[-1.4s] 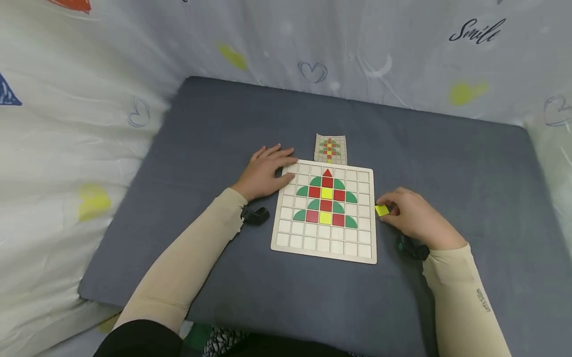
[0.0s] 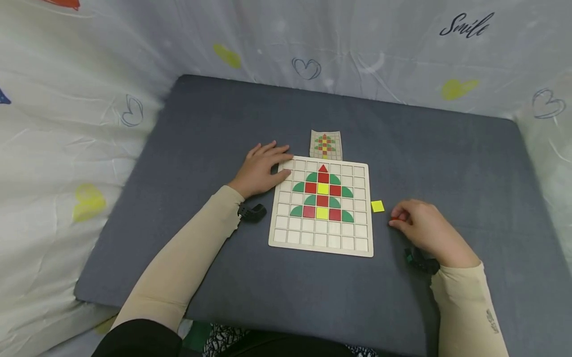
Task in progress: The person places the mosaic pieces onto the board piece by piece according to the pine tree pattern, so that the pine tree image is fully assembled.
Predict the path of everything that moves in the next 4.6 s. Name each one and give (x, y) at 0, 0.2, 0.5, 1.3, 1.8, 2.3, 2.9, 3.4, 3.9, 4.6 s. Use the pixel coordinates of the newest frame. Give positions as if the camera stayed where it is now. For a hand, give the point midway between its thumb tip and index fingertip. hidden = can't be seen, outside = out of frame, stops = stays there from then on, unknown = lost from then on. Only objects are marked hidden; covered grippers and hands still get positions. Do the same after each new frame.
red square mosaic tile: (402, 215) (393, 212) (370, 210) (340, 221) (322, 228) stops
right hand: (389, 223) (380, 219) (360, 217) (315, 226) (315, 225) (317, 222) (363, 204) (373, 205) (375, 214) unknown

